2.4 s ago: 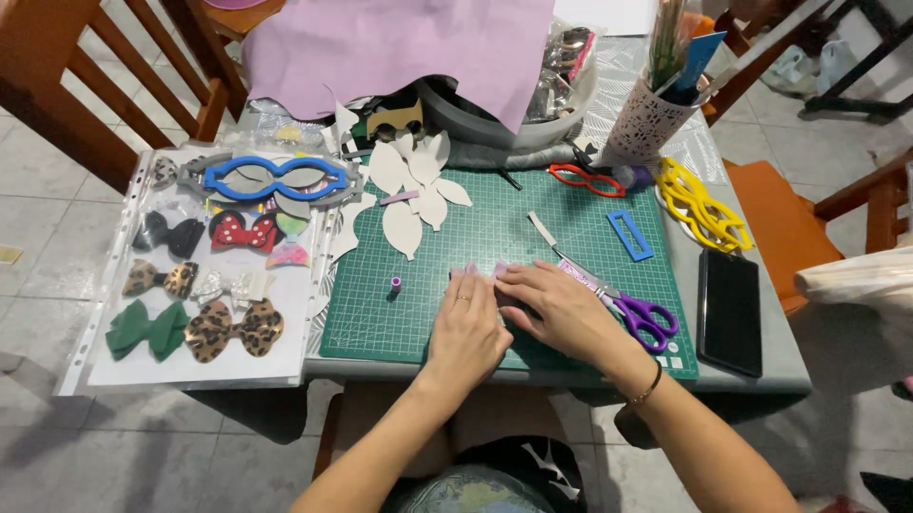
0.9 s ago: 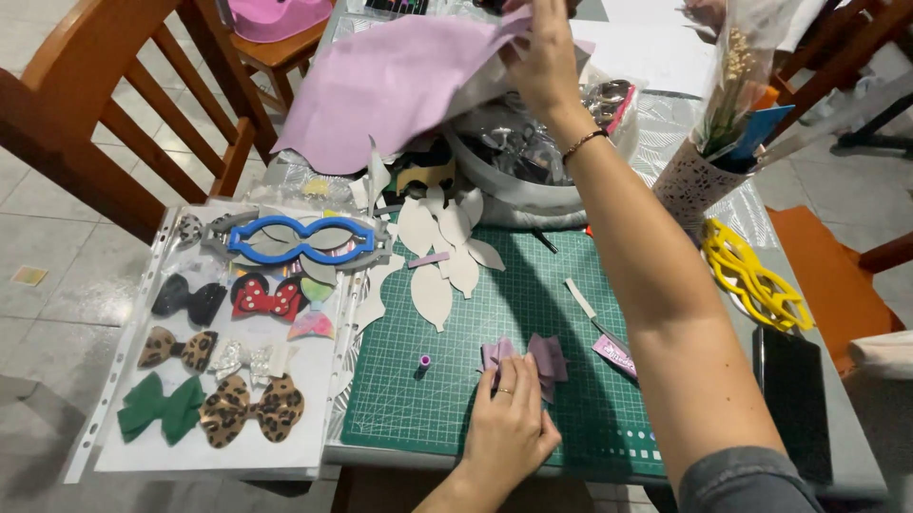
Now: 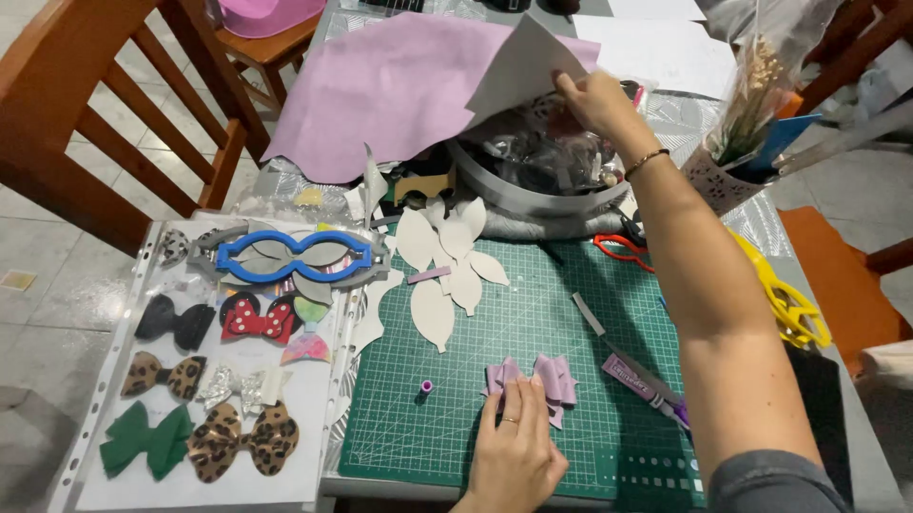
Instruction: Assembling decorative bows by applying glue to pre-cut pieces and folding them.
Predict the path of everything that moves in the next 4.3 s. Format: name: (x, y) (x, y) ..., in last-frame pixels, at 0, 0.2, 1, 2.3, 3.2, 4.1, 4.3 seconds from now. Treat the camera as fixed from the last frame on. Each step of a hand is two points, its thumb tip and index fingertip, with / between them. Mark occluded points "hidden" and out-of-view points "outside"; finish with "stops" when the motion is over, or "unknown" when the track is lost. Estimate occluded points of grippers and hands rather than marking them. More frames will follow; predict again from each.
lilac faux leather sheet: (421, 83) (424, 86) (433, 123) stops
lilac bow with white backing: (531, 383) (531, 384) (532, 382) (532, 393) (534, 400) (547, 390) (553, 389)
left hand: (551, 445)/(538, 381) (549, 449)/(537, 382) (548, 444)/(538, 380) (548, 450)/(535, 395) (547, 451)/(541, 388) (531, 410)/(531, 371) (537, 406)/(532, 384)
right hand: (553, 74)/(569, 117) (568, 107)/(567, 107) (564, 109)/(572, 113) (566, 355)/(564, 340) (578, 429)/(573, 399) (589, 431)/(590, 410) (602, 433)/(604, 413)

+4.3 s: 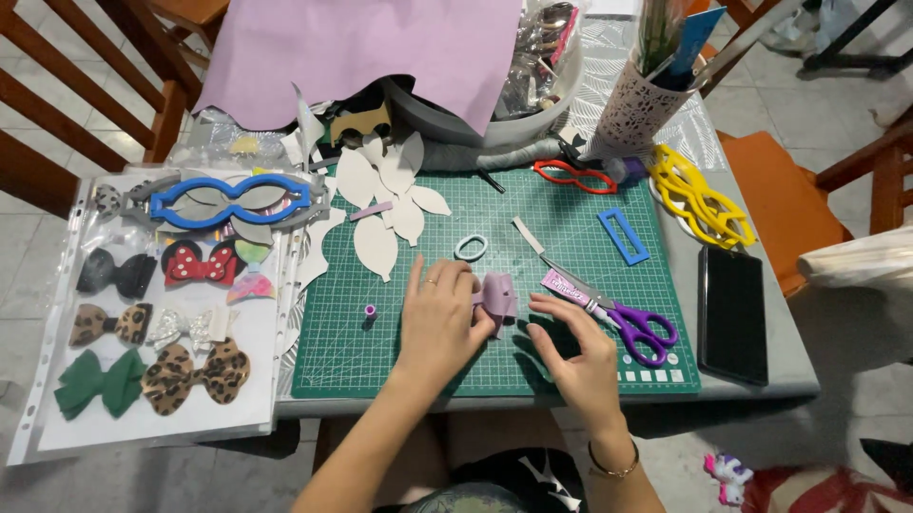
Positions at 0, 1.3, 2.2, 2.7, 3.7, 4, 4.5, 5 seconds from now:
lilac bow with white backing: (492, 298) (479, 323) stops
purple and white glue tube: (573, 292) (573, 292) (609, 254) (543, 286) (513, 300) stops
left hand: (479, 315)/(472, 296) (473, 320)/(437, 300) (546, 399)/(494, 313) (539, 394)/(493, 314) (538, 391)/(496, 312) (538, 391)/(495, 312) (539, 390)/(495, 312) (538, 393)/(504, 323)
right hand: (529, 324)/(529, 305) (504, 313)/(503, 295) (627, 255)/(626, 242) (544, 283)/(537, 278) (508, 298)/(513, 299) (508, 299)/(513, 300) (508, 299)/(514, 301) (516, 298)/(523, 302)

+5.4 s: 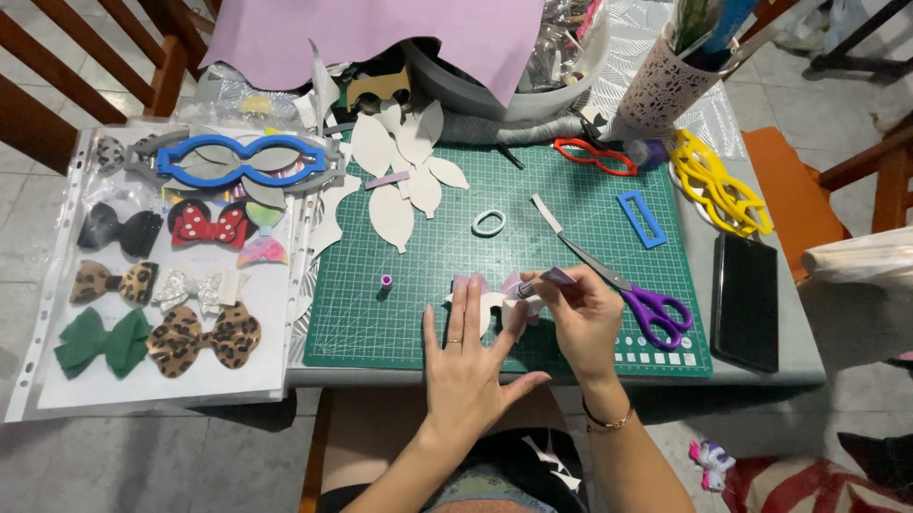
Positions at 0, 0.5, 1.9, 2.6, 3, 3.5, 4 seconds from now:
pale blue hair tie: (488, 224) (494, 217) (504, 293) (503, 295) (498, 298) (501, 294) (506, 294)
purple and white glue tube: (541, 284) (576, 276) (583, 284) stops
left hand: (552, 376)/(525, 295) (496, 236)/(472, 226) (490, 300)/(487, 293) (482, 298)/(484, 298) (490, 302)/(493, 306) (489, 326)/(495, 305) (492, 332)/(500, 305)
right hand: (538, 285)/(543, 285) (573, 263)/(568, 245) (514, 298)/(519, 282) (509, 302)/(510, 280) (506, 307)/(509, 282) (511, 309)/(518, 273) (512, 314)/(506, 304)

